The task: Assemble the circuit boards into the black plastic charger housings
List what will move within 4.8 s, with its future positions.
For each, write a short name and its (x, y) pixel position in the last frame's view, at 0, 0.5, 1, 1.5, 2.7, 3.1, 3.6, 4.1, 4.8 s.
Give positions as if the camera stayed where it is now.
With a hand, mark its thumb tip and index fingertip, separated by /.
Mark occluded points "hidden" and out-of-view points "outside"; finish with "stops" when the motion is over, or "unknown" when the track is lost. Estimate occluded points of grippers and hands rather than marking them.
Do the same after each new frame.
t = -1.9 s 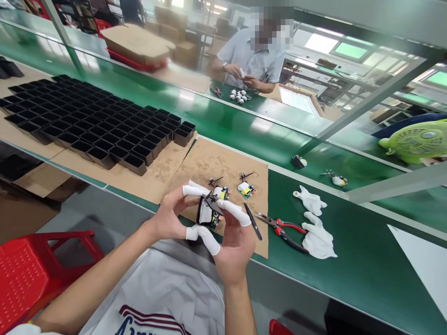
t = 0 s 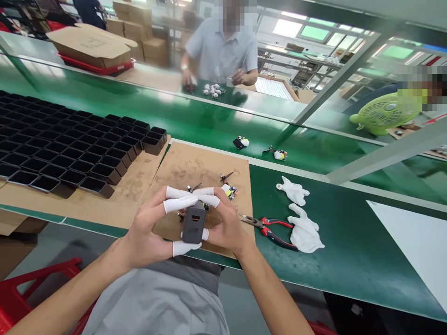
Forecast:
black charger housing with board and plug cap: (194, 224) (186, 212) (159, 211) (164, 214) (166, 217) (164, 220) (165, 223) (167, 218) (169, 220)
black tweezers: hidden hidden (237, 226) (214, 233) (191, 238) (182, 241) (183, 243) (185, 240) (196, 249)
left hand: (197, 237)/(200, 200) (176, 218)/(184, 198) (152, 201)/(163, 191) (167, 218)/(163, 203) (173, 226)/(155, 208) (166, 230)/(152, 209) (169, 232)/(153, 212) (172, 231)/(157, 208) (174, 236)/(161, 210)
right hand: (190, 219)/(190, 200) (179, 232)/(188, 204) (233, 223)/(234, 213) (210, 230)/(205, 219) (186, 230)/(181, 228) (179, 236)/(170, 245) (180, 237)/(171, 250) (185, 241)/(175, 248) (190, 239)/(178, 227)

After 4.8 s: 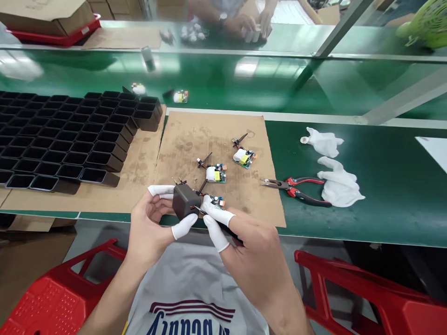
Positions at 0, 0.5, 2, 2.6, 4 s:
black charger housing with board and plug cap: (186, 201) (186, 204) (165, 179) (160, 181) (160, 170)
black tweezers: (223, 228) (220, 224) (261, 197) stops
left hand: (196, 217)/(176, 192) (192, 214)/(175, 196) (171, 194)/(153, 173) (167, 195)/(164, 181) (157, 187)/(149, 173)
right hand: (214, 218)/(198, 208) (213, 215)/(201, 211) (172, 188)/(169, 167) (163, 186)/(155, 188) (170, 180)/(160, 178)

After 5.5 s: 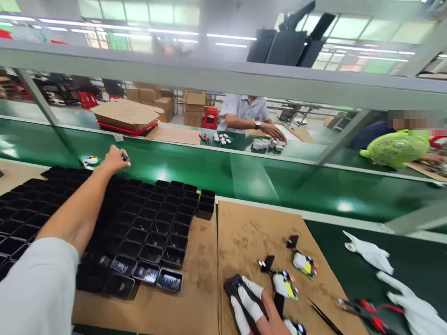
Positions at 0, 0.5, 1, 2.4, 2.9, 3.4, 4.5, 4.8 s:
black charger housing with board and plug cap: hidden (226, 283) outside hidden (298, 204) (281, 225) stops
green circuit board with wired plug cap: hidden hidden (208, 329) (197, 295) (225, 271) (249, 250) (268, 228) (276, 228)
empty black charger housing: hidden hidden hidden hidden hidden hidden (205, 222) (248, 255)

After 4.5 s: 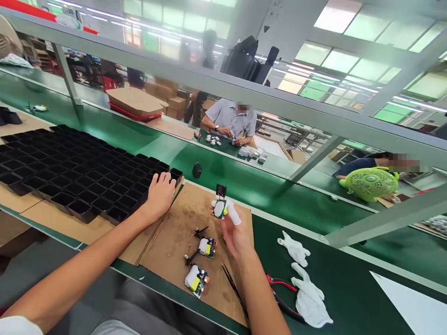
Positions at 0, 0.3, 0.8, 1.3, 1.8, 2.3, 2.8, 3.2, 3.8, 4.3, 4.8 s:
green circuit board with wired plug cap: (220, 207) (227, 207) (228, 218) (230, 225) (232, 224) (229, 222) (219, 228) (215, 228) (211, 227) (209, 226) (207, 227)
empty black charger housing: (166, 185) (191, 215) (194, 220) (197, 225) (195, 214) (195, 214) (203, 227) (203, 229) (200, 229) stops
left hand: (171, 190)/(175, 187) (187, 219)/(190, 218) (200, 230)/(198, 209) (201, 242)/(206, 204) (193, 223)/(199, 204) (198, 225)/(200, 212) (204, 244)/(210, 217) stops
right hand: (227, 203)/(217, 201) (235, 205)/(224, 199) (229, 222)/(231, 206) (233, 234)/(228, 212) (236, 232)/(232, 212) (231, 231)/(232, 211) (213, 250)/(225, 218) (210, 249)/(225, 216) (205, 249)/(221, 215) (202, 246)/(215, 216) (200, 246)/(211, 217)

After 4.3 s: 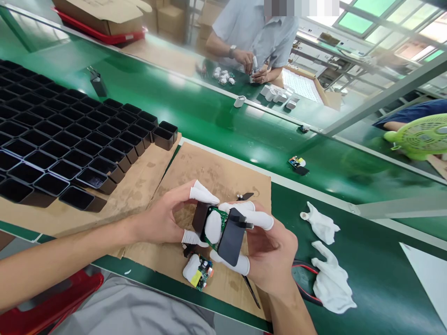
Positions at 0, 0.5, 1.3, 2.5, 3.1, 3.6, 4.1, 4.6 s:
green circuit board with wired plug cap: (217, 228) (213, 225) (214, 225) (216, 228) (245, 239) (228, 236) (228, 241) (224, 237)
right hand: (205, 256)/(230, 218) (203, 250)/(221, 212) (216, 208)/(213, 207) (214, 250)/(226, 214) (251, 270)/(270, 209) (220, 271)/(269, 227) (220, 271)/(264, 238) (212, 269)/(248, 239)

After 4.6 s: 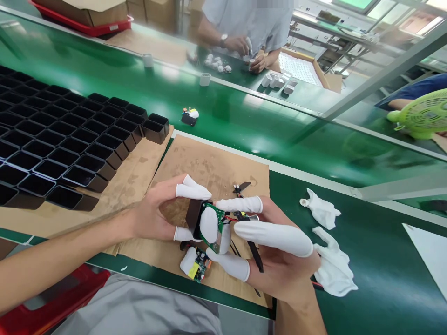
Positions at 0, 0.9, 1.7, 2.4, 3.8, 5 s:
green circuit board with wired plug cap: (213, 227) (209, 224) (209, 222) (208, 220) (214, 222) (207, 217)
left hand: (202, 238)/(212, 200) (203, 243)/(215, 198) (203, 239)/(215, 198) (206, 237)/(216, 200) (200, 228)/(211, 195) (203, 228)/(212, 196)
right hand: (205, 261)/(234, 226) (207, 250)/(225, 220) (205, 243)/(217, 219) (208, 233)/(217, 204) (209, 243)/(244, 200) (204, 237)/(225, 200)

